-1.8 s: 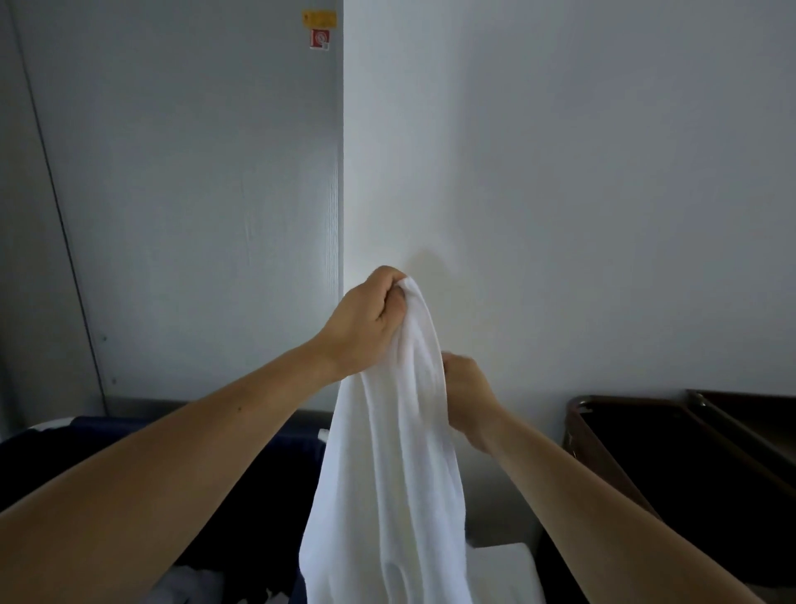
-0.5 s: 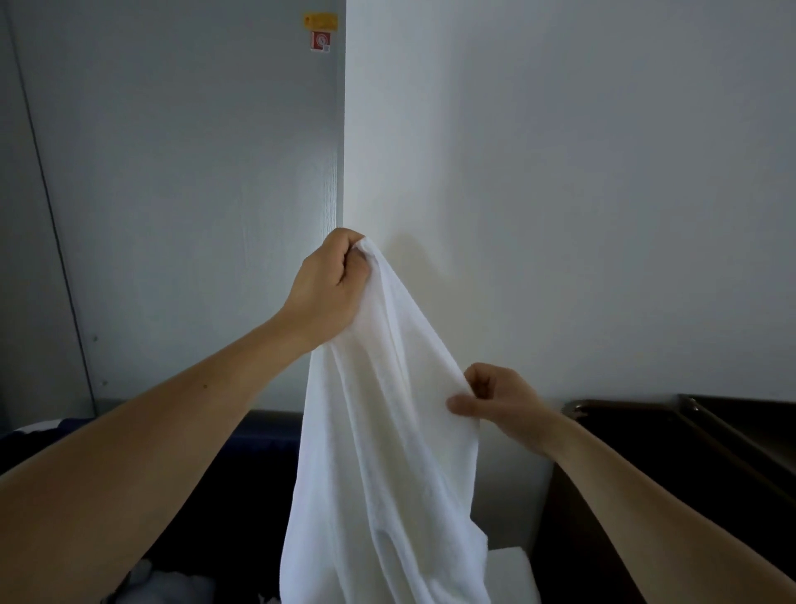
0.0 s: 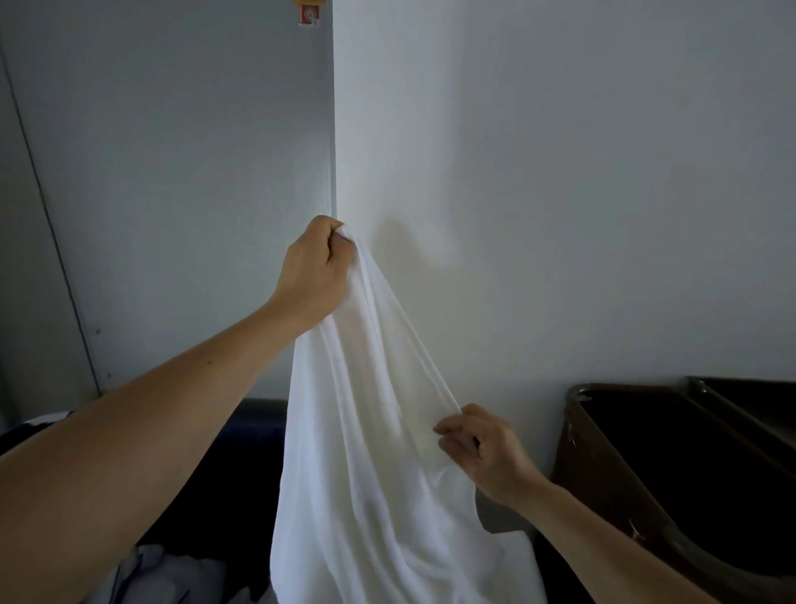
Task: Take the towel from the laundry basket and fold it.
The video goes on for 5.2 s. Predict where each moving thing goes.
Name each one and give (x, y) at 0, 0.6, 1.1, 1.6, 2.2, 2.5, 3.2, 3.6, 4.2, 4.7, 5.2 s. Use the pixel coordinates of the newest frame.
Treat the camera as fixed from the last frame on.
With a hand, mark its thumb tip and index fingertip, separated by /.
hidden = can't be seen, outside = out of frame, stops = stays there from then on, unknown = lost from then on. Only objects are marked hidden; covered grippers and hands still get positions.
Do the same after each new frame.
white towel: (373, 455) (366, 456) (379, 451) (387, 455) (413, 437) (435, 488) (431, 471) (425, 470) (451, 462) (459, 508) (455, 519)
left hand: (334, 231)/(342, 242) (320, 227)/(328, 238) (321, 234)/(328, 245) (318, 251)/(306, 281) (299, 277)/(295, 294) (428, 330)/(456, 338) (419, 311)/(407, 324) (366, 307)/(349, 333) (312, 308)/(319, 312) (471, 362)/(454, 383) (476, 376)/(461, 400)
right hand: (442, 439)/(436, 433) (428, 466)/(442, 466) (482, 447)/(485, 431) (520, 409)/(517, 420) (507, 307)/(513, 316) (453, 357)/(454, 360) (522, 406)/(515, 412) (584, 430)/(581, 439) (683, 363)/(685, 375) (489, 374)/(506, 395) (487, 395)/(478, 406)

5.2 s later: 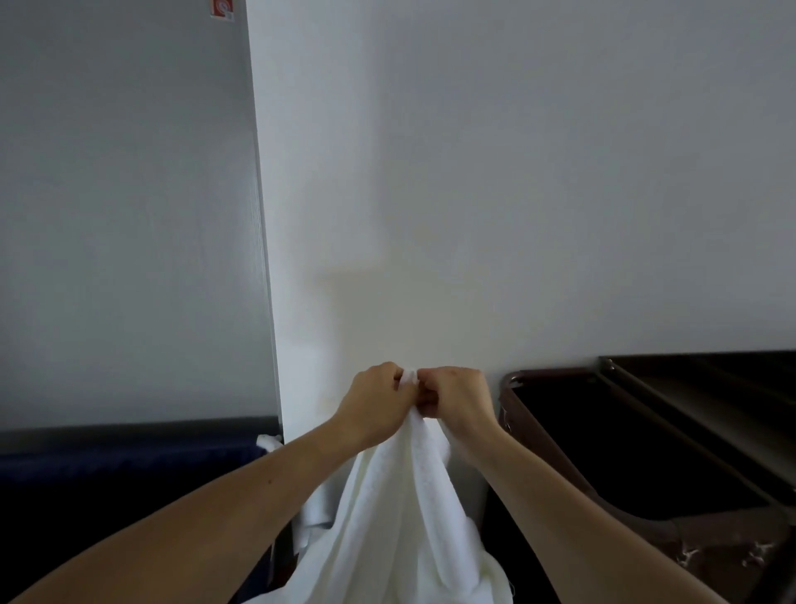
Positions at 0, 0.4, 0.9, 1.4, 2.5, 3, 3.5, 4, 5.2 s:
white towel: (398, 517) (389, 520) (327, 460) (324, 466) (376, 281) (378, 314) (380, 314) (392, 362) (421, 357)
left hand: (412, 374)/(398, 399) (392, 393)/(397, 393) (299, 298)/(312, 285) (277, 296)/(290, 286) (208, 135)/(210, 137) (228, 134)/(227, 137) (219, 104)/(222, 125) (247, 150)/(242, 176) (243, 205)/(247, 212)
right hand: (424, 391)/(415, 403) (441, 391)/(410, 387) (418, 455)/(413, 391) (430, 467)/(428, 453) (519, 69)/(545, 96) (548, 95)/(552, 125) (559, 75)/(566, 111) (570, 123)/(581, 147) (584, 201)/(597, 223)

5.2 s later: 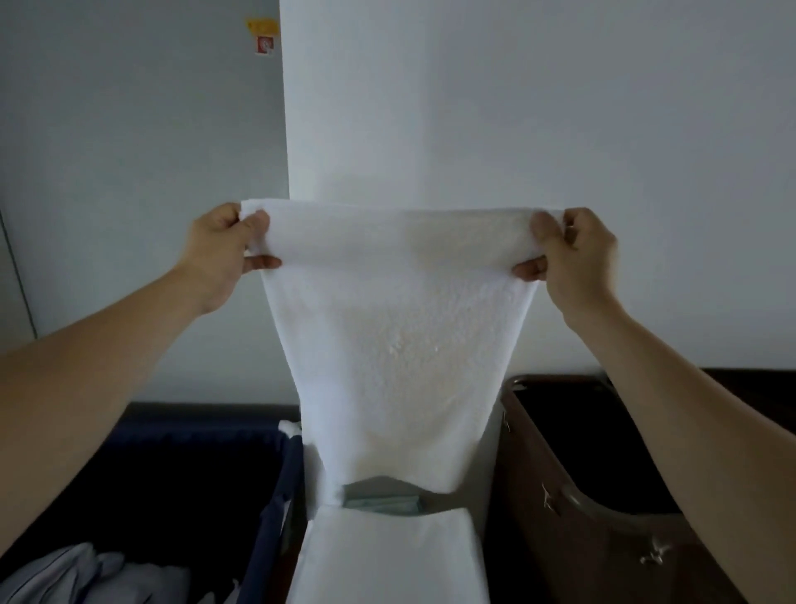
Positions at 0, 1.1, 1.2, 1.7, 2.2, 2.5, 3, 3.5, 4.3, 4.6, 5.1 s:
white towel: (398, 342) outside outside outside outside outside outside outside (399, 550) outside outside
left hand: (263, 216)/(266, 222) (309, 523)/(309, 531) (321, 543)/(318, 553) (310, 513)/(312, 525) (325, 566)/(298, 582) outside outside outside (302, 574)/(308, 548) outside outside
right hand: (537, 215)/(546, 234) (489, 522)/(497, 538) (480, 538)/(486, 550) (465, 516)/(466, 526) (455, 556)/(480, 543) outside outside outside (471, 567)/(484, 555) outside outside

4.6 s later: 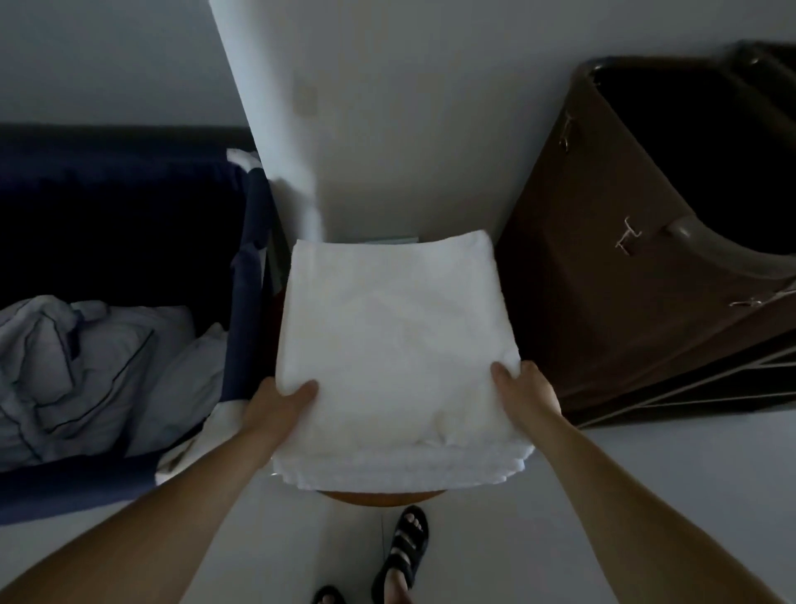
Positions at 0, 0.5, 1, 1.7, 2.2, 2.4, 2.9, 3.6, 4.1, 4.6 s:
white towel: (396, 346) (396, 347) (392, 354) (404, 428) stops
white towel: (180, 392) (180, 392) (180, 392) (180, 392) (180, 392) (180, 392) (223, 383) (41, 284) outside outside
left hand: (315, 380)/(294, 383) (318, 388)/(275, 374) (362, 415)/(344, 366) (124, 331)/(108, 294) (66, 337)/(82, 320) (111, 350)/(122, 336) (147, 381)/(149, 368) (74, 277)/(77, 222) outside outside
right hand: (496, 364)/(514, 371) (505, 367)/(517, 374) (431, 398)/(448, 355) (206, 310)/(228, 265) (151, 372)/(166, 330) (174, 398)/(186, 356) (207, 409)/(208, 402) (64, 225)/(54, 214) outside outside

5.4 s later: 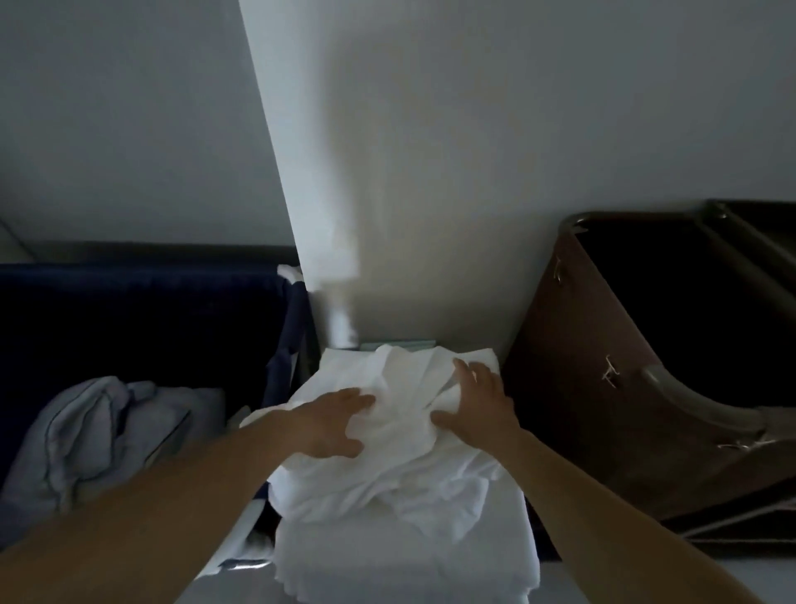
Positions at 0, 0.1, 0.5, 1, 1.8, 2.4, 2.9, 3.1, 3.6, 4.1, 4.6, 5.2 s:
white towel: (392, 442) (395, 442) (404, 444) (384, 423) (387, 442) (390, 436) (387, 427) (388, 423) (391, 399) (401, 395) (402, 400) (402, 405)
left hand: (363, 446)/(373, 391) (367, 435)/(368, 381) (383, 432)/(392, 389) (336, 345)/(336, 334) (315, 423)/(293, 428) (385, 342)/(381, 355) (371, 337)/(377, 349) (346, 351)/(351, 358) (415, 180)/(433, 189) (436, 196)/(392, 235) (422, 215)/(396, 260) (424, 223)/(392, 266)
right hand: (432, 412)/(456, 364) (431, 421)/(456, 383) (450, 453)/(460, 456) (422, 379)/(461, 329) (460, 413)/(432, 401) (430, 358)/(431, 345) (409, 310)/(408, 305) (416, 293)/(417, 291) (450, 171)/(451, 144) (442, 183)/(454, 168) (431, 215)/(450, 198) (435, 213)/(446, 211)

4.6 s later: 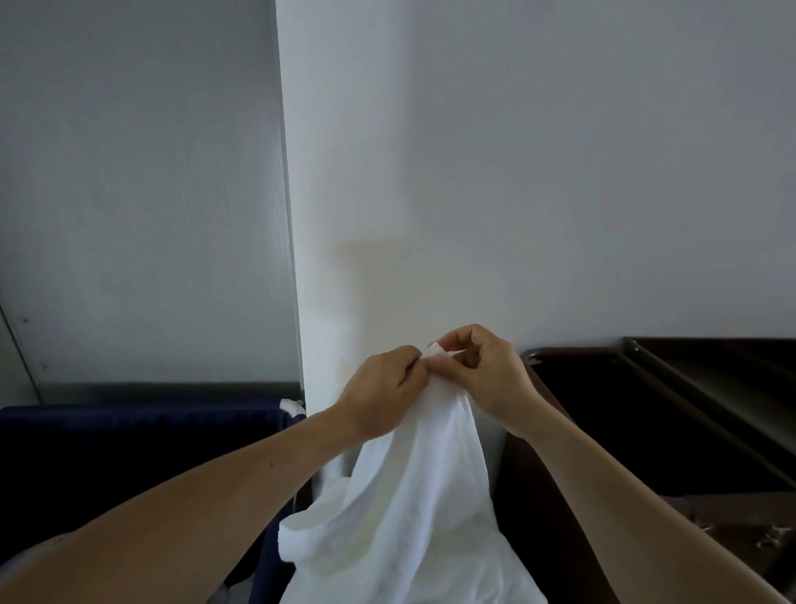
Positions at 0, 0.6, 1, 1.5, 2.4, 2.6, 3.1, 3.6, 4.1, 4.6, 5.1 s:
white towel: (410, 504) (409, 510) (407, 497) (454, 383) (485, 386) (484, 383) (469, 383) (450, 412) (452, 416) (451, 415) (449, 409)
left hand: (423, 358)/(409, 385) (424, 363)/(407, 389) (418, 354)/(403, 374) (430, 370)/(424, 305) (430, 409)/(437, 409) (435, 399)/(451, 388) (365, 345)/(360, 365) (328, 385)/(330, 395) (341, 393)/(338, 388) (328, 389)/(336, 392) (336, 332)/(335, 335)
right hand: (428, 358)/(439, 348) (430, 356)/(437, 355) (430, 339)/(436, 370) (472, 161)/(469, 186) (531, 131)/(522, 150) (536, 133)/(527, 152) (592, 137)/(584, 163) (572, 199)/(566, 224) (585, 189)/(581, 218) (595, 188)/(587, 218) (622, 209)/(614, 239)

